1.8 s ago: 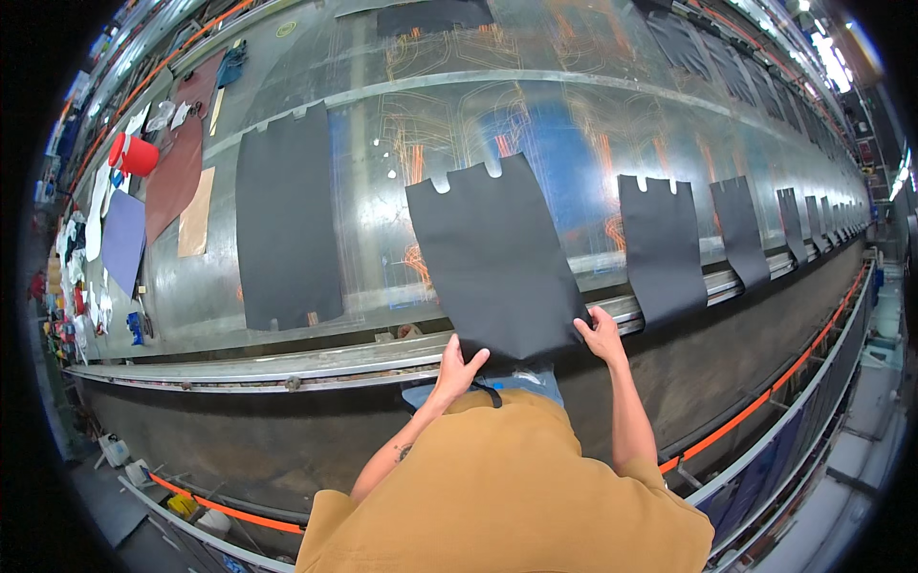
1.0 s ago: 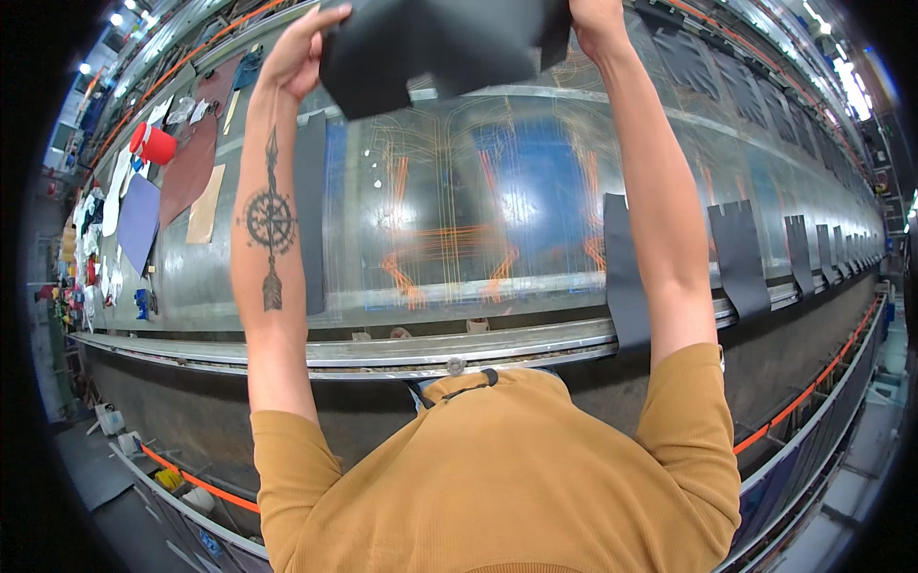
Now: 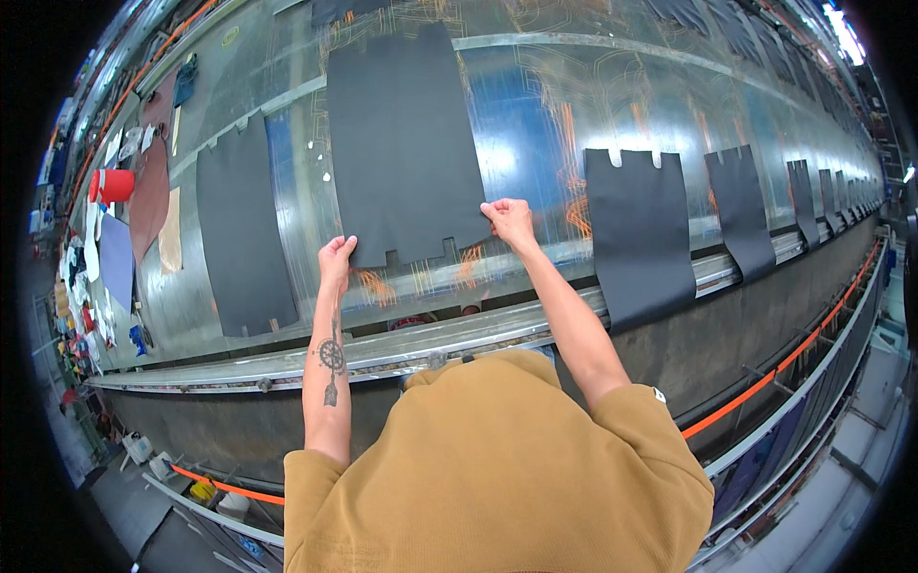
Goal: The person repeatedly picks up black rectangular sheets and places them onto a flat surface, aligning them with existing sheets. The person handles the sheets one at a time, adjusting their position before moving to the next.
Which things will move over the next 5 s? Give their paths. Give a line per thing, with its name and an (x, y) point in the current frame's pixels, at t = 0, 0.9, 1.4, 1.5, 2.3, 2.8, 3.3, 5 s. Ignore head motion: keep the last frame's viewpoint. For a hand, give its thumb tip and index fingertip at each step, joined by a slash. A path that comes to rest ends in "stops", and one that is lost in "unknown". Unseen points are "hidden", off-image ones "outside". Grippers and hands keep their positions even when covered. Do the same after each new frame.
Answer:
black notched rectangular sheet: (406, 140) (406, 148) (407, 150) (408, 149) (414, 168) stops
left hand: (353, 236)/(355, 236) (353, 252)/(354, 254) (355, 258)/(356, 260) (356, 256)/(357, 258) (363, 275)/(361, 277) (363, 283)/(360, 285) (364, 284)/(361, 287) (355, 253)/(352, 257)
right hand: (483, 205)/(488, 212) (488, 227)/(495, 231) (494, 232)/(500, 234) (495, 231)/(500, 232) (503, 250)/(508, 251) (504, 257)/(508, 259) (502, 259)/(509, 259) (490, 212)/(499, 215)

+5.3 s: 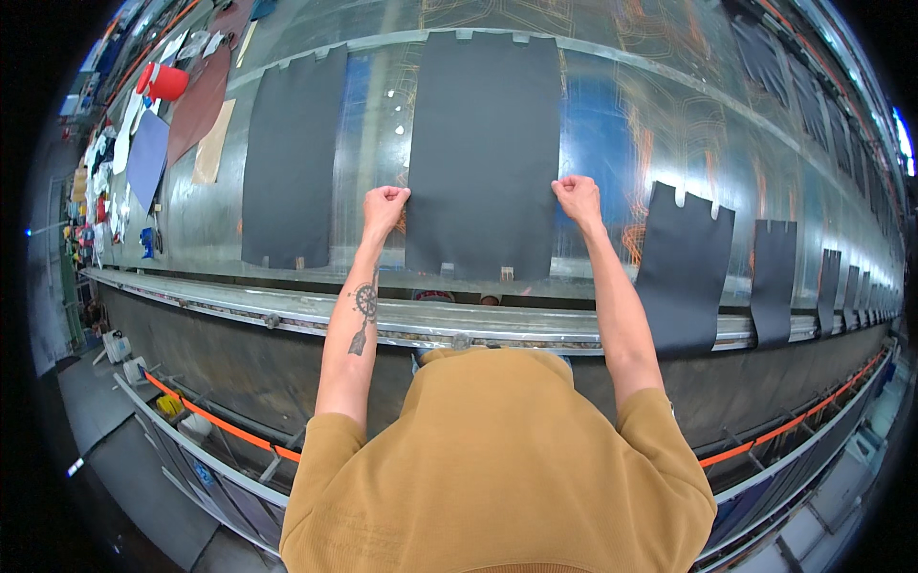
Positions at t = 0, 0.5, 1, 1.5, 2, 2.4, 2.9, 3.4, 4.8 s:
left hand: (408, 190)/(401, 196) (410, 187)/(405, 193) (409, 187)/(404, 193) (406, 187)/(402, 191) (407, 185)/(401, 190) (407, 185)/(402, 190) (409, 185)/(404, 190) (409, 190)/(401, 183) (409, 290)/(389, 270)
right hand: (555, 181)/(559, 186) (558, 175)/(561, 181) (558, 176)/(561, 180) (555, 177)/(558, 182) (555, 176)/(558, 182) (555, 176)/(558, 181) (556, 175)/(559, 181) (554, 180)/(564, 178) (509, 187)/(519, 154)

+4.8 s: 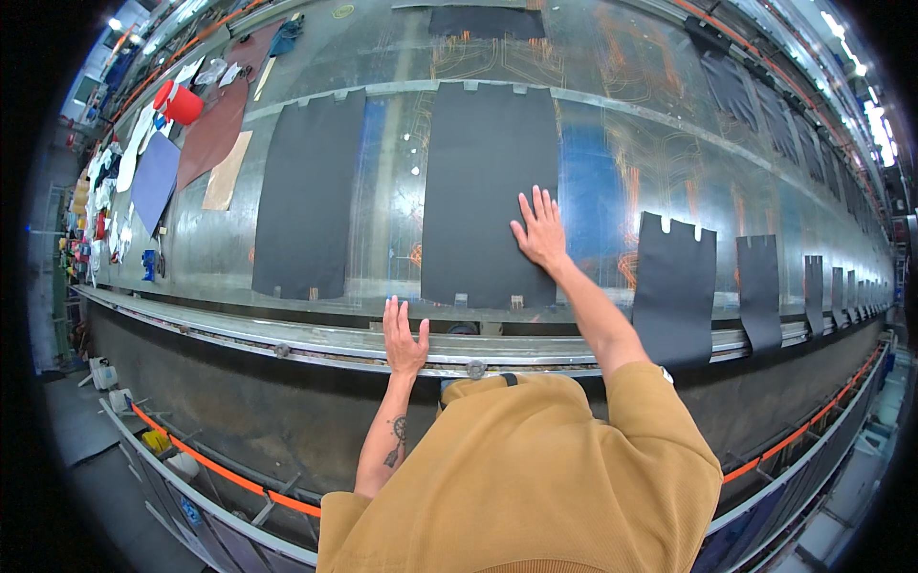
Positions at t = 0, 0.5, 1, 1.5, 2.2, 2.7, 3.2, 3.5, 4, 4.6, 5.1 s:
black notched rectangular sheet: (676, 289) (676, 289) (676, 289) (659, 295) (678, 304) (709, 314) (759, 217) (701, 130) (683, 183) (642, 194) (650, 198)
left hand: (424, 321)/(405, 302) (483, 256)/(464, 229) (579, 331)/(586, 335) (634, 350)/(621, 352) (675, 351)/(666, 324) (699, 352)/(691, 342) (792, 213)/(778, 186) (715, 84)/(694, 67) (674, 204)/(664, 164) (614, 264)/(602, 259) (618, 263)/(612, 264)
right hand: (514, 224)/(522, 194) (539, 338)/(542, 318) (718, 373)/(719, 365) (699, 338)/(697, 341) (718, 363)/(720, 345) (760, 339)/(754, 338) (836, 221)/(828, 221) (786, 116)/(775, 107) (743, 201)/(738, 202) (689, 257)/(688, 261) (694, 267)/(692, 271)

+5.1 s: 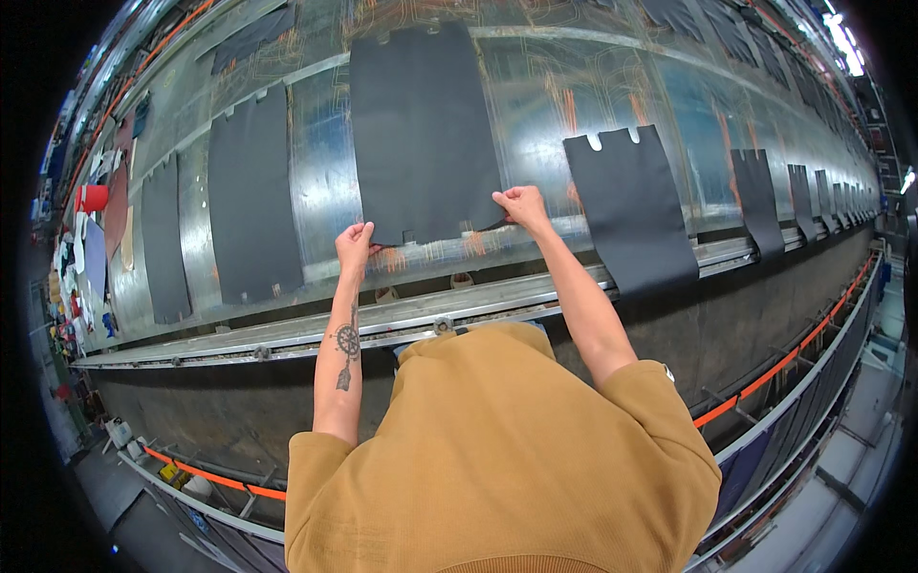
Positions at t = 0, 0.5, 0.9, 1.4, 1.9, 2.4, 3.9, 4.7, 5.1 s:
black notched rectangular sheet: (423, 132) (423, 132) (425, 142) stops
left hand: (370, 222)/(372, 224) (368, 230)/(368, 234) (369, 243)/(368, 246) (371, 252)/(368, 255) (372, 254)/(368, 256) (372, 255)/(369, 257) (363, 224)/(360, 231) (366, 238)/(364, 245) (365, 238)/(363, 246)
right hand: (495, 196)/(501, 201) (502, 207)/(505, 211) (507, 220)/(512, 221) (508, 227)/(513, 228) (508, 229)/(514, 229) (508, 229)/(515, 229) (486, 123)/(493, 127) (486, 112)/(491, 115) (486, 112)/(487, 116)

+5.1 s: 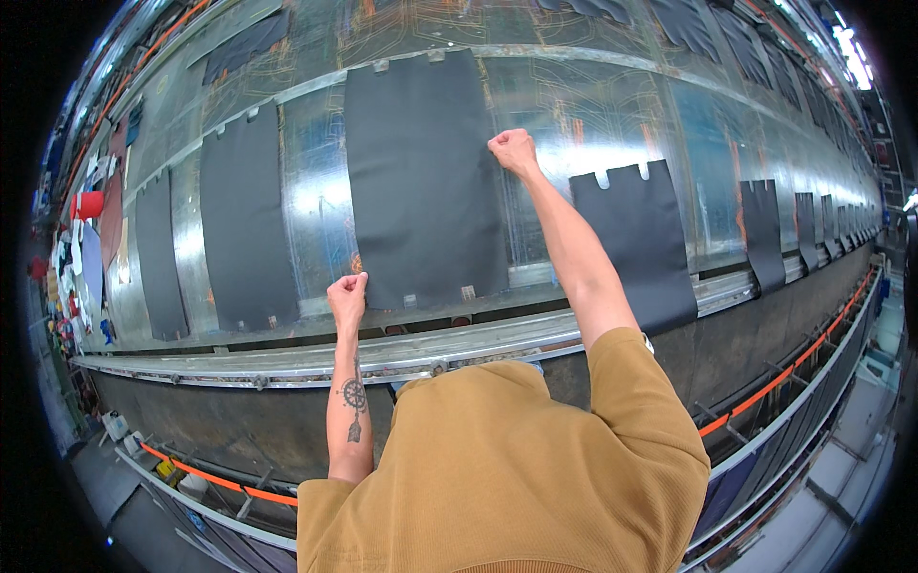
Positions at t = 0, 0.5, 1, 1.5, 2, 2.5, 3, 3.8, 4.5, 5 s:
left hand: (363, 273)/(362, 279) (368, 294)/(365, 296) (371, 295)/(367, 299) (372, 295)/(367, 299) (372, 294)/(365, 299) (362, 299)/(362, 298) (347, 296)/(352, 292) (506, 304)/(494, 259) (522, 269)/(496, 241) (617, 320)/(604, 313)
right hand: (492, 143)/(493, 146) (491, 143)/(500, 143) (491, 143)/(498, 144) (491, 143)/(498, 144) (491, 141)/(502, 141) (407, 214)/(400, 180) (386, 304)/(370, 270) (525, 361)/(541, 333) (696, 306)/(713, 301) (689, 309)/(685, 297)

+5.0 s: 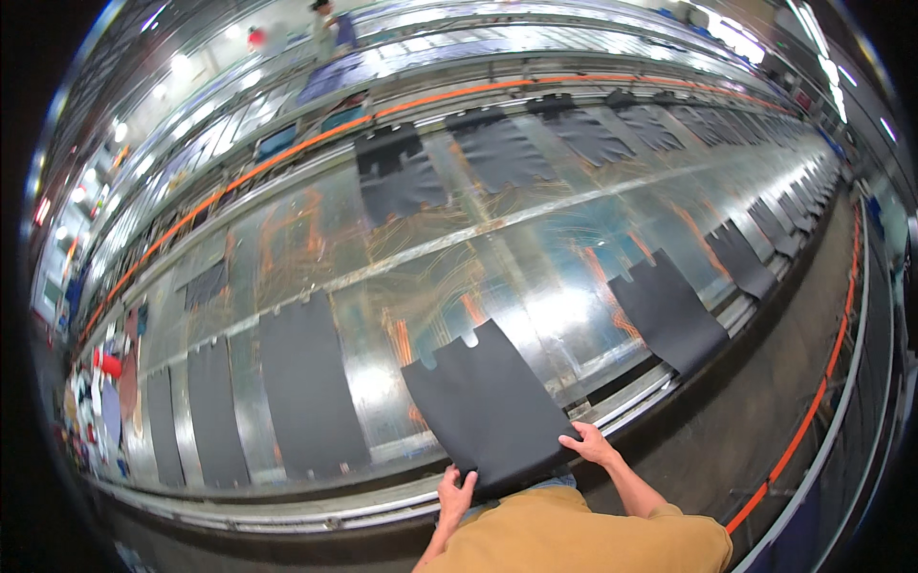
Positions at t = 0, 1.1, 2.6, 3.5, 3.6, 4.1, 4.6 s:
black notched rectangular sheet: (485, 408) (423, 279) (445, 329) (447, 332) (446, 332) (451, 339) (451, 341)
left hand: (472, 476)/(463, 472) (368, 312)/(346, 303) (415, 403)/(410, 403) (420, 419)/(419, 422) (420, 420)/(419, 423) (424, 431)/(421, 433) (425, 432)/(421, 436)
right hand: (560, 442)/(561, 431) (482, 258)/(489, 258) (512, 360)/(517, 361) (523, 373)/(527, 374) (524, 374)/(529, 375) (531, 382)/(535, 383) (532, 385)/(536, 385)

